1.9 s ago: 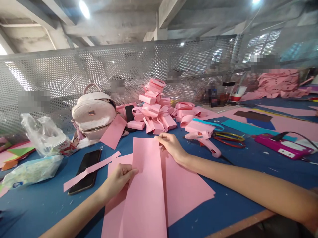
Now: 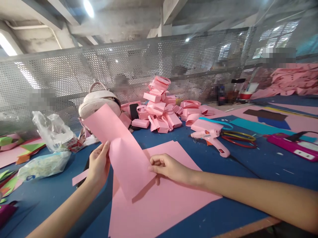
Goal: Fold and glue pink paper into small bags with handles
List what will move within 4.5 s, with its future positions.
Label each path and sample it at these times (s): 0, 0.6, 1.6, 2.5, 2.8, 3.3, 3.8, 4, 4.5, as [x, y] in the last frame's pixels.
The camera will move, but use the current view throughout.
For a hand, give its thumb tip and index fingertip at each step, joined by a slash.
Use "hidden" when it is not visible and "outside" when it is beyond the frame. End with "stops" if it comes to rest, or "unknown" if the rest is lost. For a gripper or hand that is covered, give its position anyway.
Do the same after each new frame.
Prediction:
creased pink paper sheet: [122, 151] [115, 142] [121, 151] [120, 153] [117, 153] [141, 144] [155, 177] [156, 180] [158, 182]
left hand: [113, 141]/[113, 144] [107, 139]/[105, 144] [122, 149]/[125, 140] [123, 152]/[118, 140] [128, 157]/[123, 140] [140, 164]/[146, 169] [155, 219]/[170, 192] [141, 166]/[145, 145] [144, 172]/[152, 159]
right hand: [147, 168]/[157, 173] [154, 156]/[162, 172] [153, 161]/[147, 158] [157, 169]/[147, 158] [154, 165]/[145, 162] [167, 134]/[162, 132] [171, 150]/[164, 149] [176, 149]/[166, 149] [165, 169]/[152, 156]

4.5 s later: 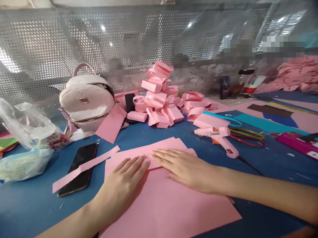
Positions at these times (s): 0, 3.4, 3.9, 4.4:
creased pink paper sheet: [159, 192] [148, 177] stops
right hand: [167, 174]/[151, 158] [166, 187]/[151, 167] [165, 178]/[154, 168] [165, 180]/[154, 168]

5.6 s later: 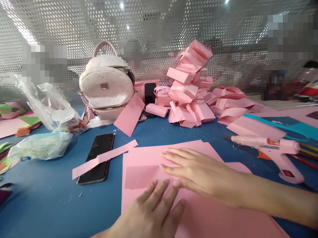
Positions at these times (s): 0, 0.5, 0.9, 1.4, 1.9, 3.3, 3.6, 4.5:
creased pink paper sheet: [181, 195] [187, 201] [187, 204] [184, 196] [187, 197] [191, 198] [192, 193] [187, 190]
left hand: [176, 222]/[183, 199] [177, 227]/[183, 201] [176, 229]/[183, 201] [174, 225]/[184, 202] [175, 227]/[185, 202] [151, 182]/[156, 183] [158, 194]/[166, 194] unknown
right hand: [175, 181]/[161, 168] [140, 178]/[132, 171] [136, 180]/[127, 167] [197, 178]/[180, 163] [228, 187]/[214, 161] [215, 180]/[216, 180] [223, 182]/[221, 193] outside/[240, 186]

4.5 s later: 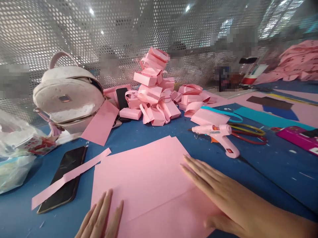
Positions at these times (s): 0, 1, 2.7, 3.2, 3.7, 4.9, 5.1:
creased pink paper sheet: [149, 185] [149, 184] [163, 191] [159, 183] [158, 178] [151, 180] [150, 180]
right hand: [202, 224]/[185, 170] [208, 210]/[192, 171] [163, 151]/[156, 144] [161, 152]/[149, 141] [165, 161]/[160, 163] [156, 167]/[151, 166] [155, 170]/[148, 160]

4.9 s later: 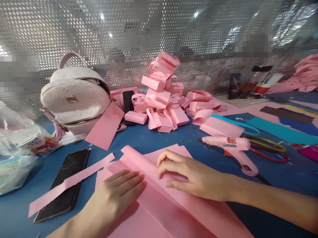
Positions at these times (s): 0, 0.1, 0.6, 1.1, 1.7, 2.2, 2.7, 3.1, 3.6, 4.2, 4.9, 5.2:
creased pink paper sheet: [159, 198] [159, 198] [153, 202] [154, 198] [155, 197] [157, 199] [158, 198] [157, 197] [158, 198] [153, 199] [152, 192] [153, 189]
left hand: [134, 194]/[146, 184] [136, 200]/[150, 190] [152, 205]/[159, 204] [140, 197]/[150, 193] [137, 191]/[148, 178] [140, 193]/[148, 173] [142, 196]/[149, 173] [142, 197]/[151, 173] [140, 211]/[155, 196] [133, 188]/[144, 178] [141, 192]/[148, 179] [142, 198]/[150, 182]
right hand: [166, 183]/[159, 181] [164, 187]/[156, 173] [165, 215]/[142, 174] [171, 231]/[149, 210] [167, 214]/[148, 163] [167, 214]/[149, 167] [168, 216]/[149, 168] [168, 218]/[150, 170] [167, 218]/[150, 168] [159, 190]/[144, 166] [159, 194]/[145, 168] [159, 194]/[145, 167]

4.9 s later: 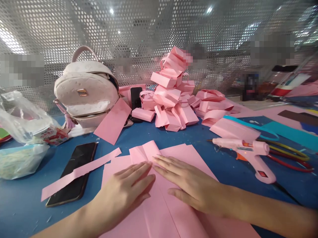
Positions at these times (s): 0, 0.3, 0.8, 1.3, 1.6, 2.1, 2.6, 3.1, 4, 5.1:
creased pink paper sheet: [160, 190] [161, 188] [161, 185] [163, 187] [164, 187] [165, 191] [167, 200] [167, 201] [169, 202] [170, 211]
left hand: [149, 189]/[156, 176] [149, 194]/[157, 179] [149, 192]/[161, 184] [151, 204]/[173, 200] [153, 208]/[175, 205] [167, 229]/[192, 231] outside outside outside outside
right hand: [167, 193]/[152, 165] [167, 193]/[152, 165] [167, 195]/[153, 163] [166, 196]/[154, 165] [166, 196]/[154, 165] [169, 201]/[155, 167] [174, 224]/[156, 178] [174, 230]/[156, 180] unknown

